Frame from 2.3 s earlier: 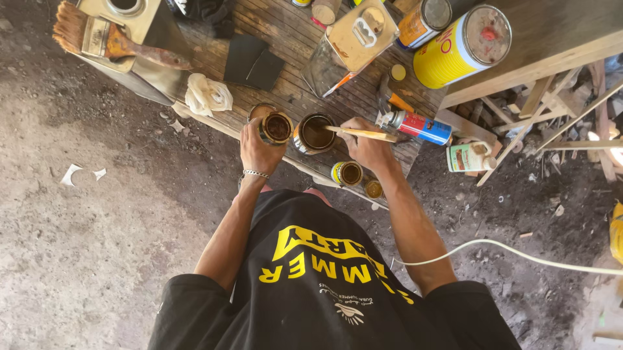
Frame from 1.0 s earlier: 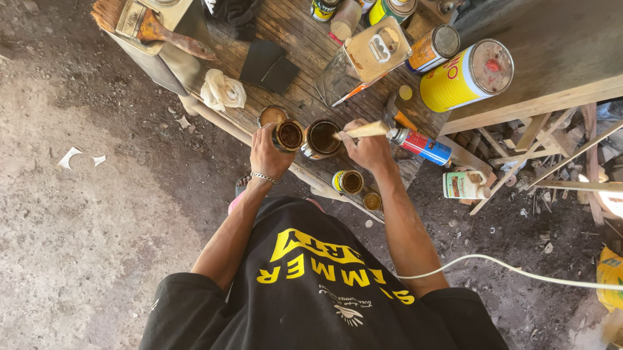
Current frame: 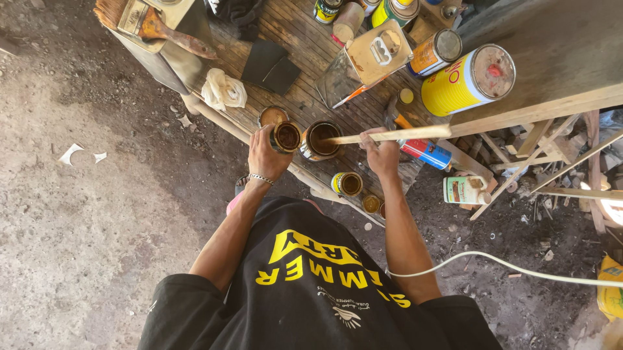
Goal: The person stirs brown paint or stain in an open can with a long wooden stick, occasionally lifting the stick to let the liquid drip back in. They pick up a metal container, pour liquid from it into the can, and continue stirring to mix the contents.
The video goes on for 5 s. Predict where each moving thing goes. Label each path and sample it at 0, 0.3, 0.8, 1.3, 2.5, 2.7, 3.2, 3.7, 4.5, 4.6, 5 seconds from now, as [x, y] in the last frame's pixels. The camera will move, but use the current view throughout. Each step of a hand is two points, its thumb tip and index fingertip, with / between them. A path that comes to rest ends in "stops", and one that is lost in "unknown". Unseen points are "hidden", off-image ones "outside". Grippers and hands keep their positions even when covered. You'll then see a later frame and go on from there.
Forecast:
long wooden stirring stick: [386, 136] [418, 145] [441, 154] [424, 160] [388, 146] [393, 145] [416, 147] [368, 129] [364, 115] [360, 113] [361, 110]
small green-and-yellow can of dark brown paint: [285, 138] [285, 136] [295, 130] [301, 129] [307, 128] [305, 127] [285, 126] [273, 152] [278, 164] [277, 164] [299, 165]
left hand: [293, 149]/[273, 125] [293, 147]/[274, 124] [302, 139]/[283, 116] [303, 139]/[289, 112] [309, 139]/[297, 112] [310, 137]/[294, 112] [294, 136]/[273, 113] [283, 165]/[261, 143] [287, 178]/[269, 153] [286, 178]/[270, 154] [303, 183]/[291, 149]
right hand: [363, 133]/[366, 133] [415, 141]/[413, 139] [440, 154]/[441, 150] [421, 156]/[421, 152] [408, 146]/[403, 142] [415, 145]/[411, 142] [402, 141]/[402, 141] [343, 136]/[348, 133] [344, 124]/[349, 125] [339, 126]/[343, 122] [341, 121]/[345, 115]

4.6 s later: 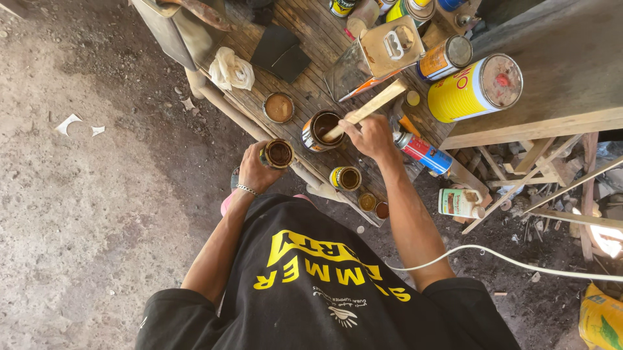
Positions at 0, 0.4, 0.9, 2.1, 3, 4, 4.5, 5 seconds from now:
small green-and-yellow can of dark brown paint: [276, 155] [298, 157] [314, 158] stops
left hand: [284, 169]/[270, 143] [300, 176]/[291, 141] [313, 174]/[311, 140] [315, 176]/[317, 135] stops
right hand: [343, 121]/[347, 118] [345, 116]/[349, 111] [343, 114]/[348, 113] [356, 118]/[358, 114] [346, 121]/[348, 116] [350, 116]/[357, 114] [349, 109]/[353, 105] [344, 112]/[348, 109]

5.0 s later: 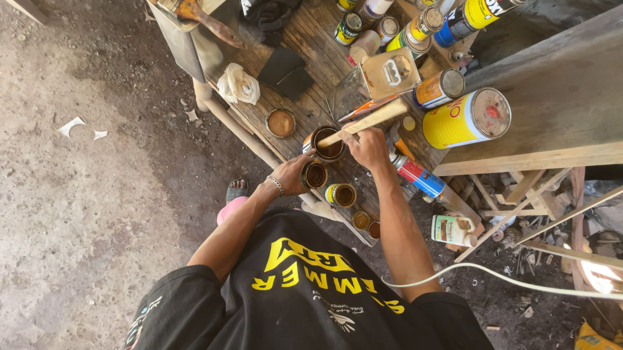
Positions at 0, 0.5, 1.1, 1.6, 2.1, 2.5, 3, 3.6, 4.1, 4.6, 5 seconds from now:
long wooden stirring stick: [362, 124] [361, 125] [415, 144] [451, 152] [445, 157] [441, 161] [433, 163] [372, 165] [369, 136] [394, 135] [447, 151]
right hand: [342, 133]/[346, 130] [340, 135]/[342, 132] [408, 136]/[403, 138] [452, 150]/[448, 144] [447, 155]/[445, 152] [443, 160]/[440, 156] [434, 161]/[431, 159] [355, 162]/[358, 153] [347, 139]/[352, 139] [371, 135]/[370, 131] [441, 150]/[439, 146]

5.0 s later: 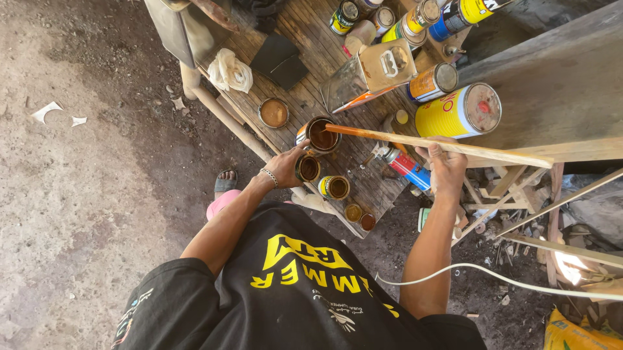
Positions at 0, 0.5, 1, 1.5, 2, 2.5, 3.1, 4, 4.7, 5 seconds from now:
long wooden stirring stick: [439, 145] [450, 151] [453, 154] [407, 163] [402, 168] [380, 162] [396, 165] [389, 161] stops
small green-and-yellow can of dark brown paint: [307, 169] [306, 169] [307, 169] [305, 168] [299, 150] [303, 152] [301, 147] [305, 145] [311, 148] [307, 141]
left hand: [303, 184]/[308, 151] [301, 185]/[307, 152] [303, 185]/[307, 153] [302, 182]/[303, 152] [299, 163]/[294, 134] [300, 163]/[298, 136] [303, 162]/[295, 131] [308, 158]/[298, 129] [308, 158]/[305, 132] [310, 154]/[298, 125]
right hand: [433, 143]/[431, 139] [451, 149]/[449, 144] [475, 157]/[469, 153] [414, 160]/[414, 155] [415, 167]/[413, 163] [387, 156]/[386, 153] [411, 161]/[407, 157] [410, 159]/[406, 156] [398, 155]/[393, 152] [407, 157]/[401, 154]

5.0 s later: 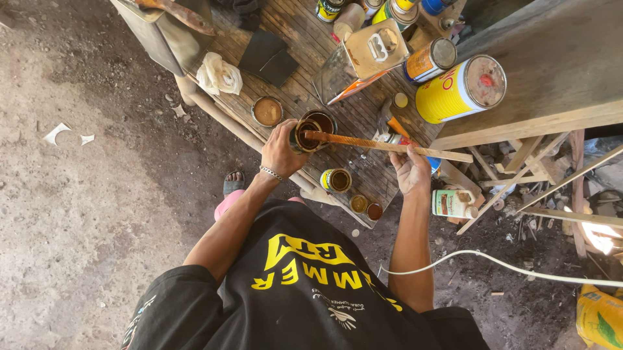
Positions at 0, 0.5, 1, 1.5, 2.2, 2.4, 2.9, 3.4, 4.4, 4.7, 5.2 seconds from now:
long wooden stirring stick: [388, 147] [425, 135] [367, 118] [354, 124] [356, 117] [358, 110] [353, 113] [358, 108] [369, 118] [363, 121] [364, 121]
small green-and-yellow can of dark brown paint: [306, 136] [293, 134] [318, 182] [377, 199] [372, 175] stops
small yellow can of ochre paint: [336, 180] [336, 180] [336, 180] [336, 180] [336, 180] [336, 180] [328, 183] [282, 153] [281, 137] [277, 139] [276, 145]
left hand: [311, 148]/[295, 121] [302, 148]/[281, 122] [318, 203]/[314, 168] [378, 222]/[377, 191] [377, 208]/[378, 183] [319, 206]/[315, 179] [328, 201]/[322, 173] [290, 170]/[272, 143] [289, 156]/[276, 126] [287, 155]/[272, 126] [285, 159]/[268, 131]
right hand: [411, 141]/[405, 138] [425, 130]/[422, 131] [344, 125]/[348, 126] [333, 129]/[335, 124] [333, 123]/[335, 118] [334, 125]/[336, 122] [334, 119]/[337, 114] [337, 121]/[339, 118] [349, 119]/[353, 116] [342, 127]/[344, 123] [341, 124]/[343, 119]

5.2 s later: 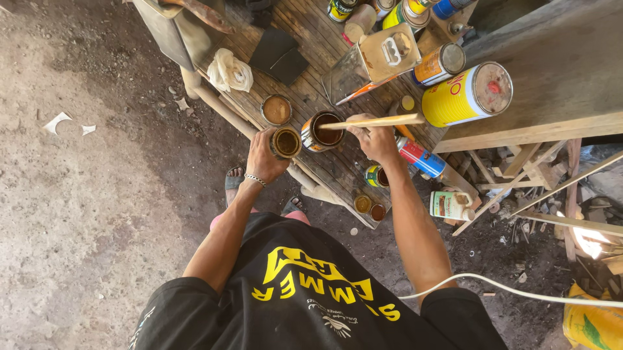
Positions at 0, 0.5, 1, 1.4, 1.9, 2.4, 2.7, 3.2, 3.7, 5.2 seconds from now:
long wooden stirring stick: [371, 122] [412, 127] [438, 146] [431, 147] [406, 158] [405, 159] [406, 161] [403, 140] [379, 149] [424, 164]
small yellow can of ochre paint: [284, 144] [285, 144] [294, 129] [298, 129] [290, 133] [285, 132] [286, 132] [296, 139] [296, 133] [292, 141]
left hand: [289, 156]/[274, 128] [290, 155]/[275, 128] [298, 141]/[281, 111] [301, 141]/[286, 110] [296, 144]/[283, 113] [289, 141]/[277, 113] [289, 142]/[280, 114] [292, 148]/[293, 121] [299, 144]/[286, 115] [299, 153]/[285, 123]
right hand: [348, 125]/[349, 119] [404, 122]/[400, 120] [448, 147]/[445, 143] [441, 147]/[438, 144] [412, 154]/[412, 147] [404, 156]/[407, 148] [417, 160]/[418, 154] [376, 139]/[375, 139] [391, 147]/[388, 145] [392, 159]/[392, 153]

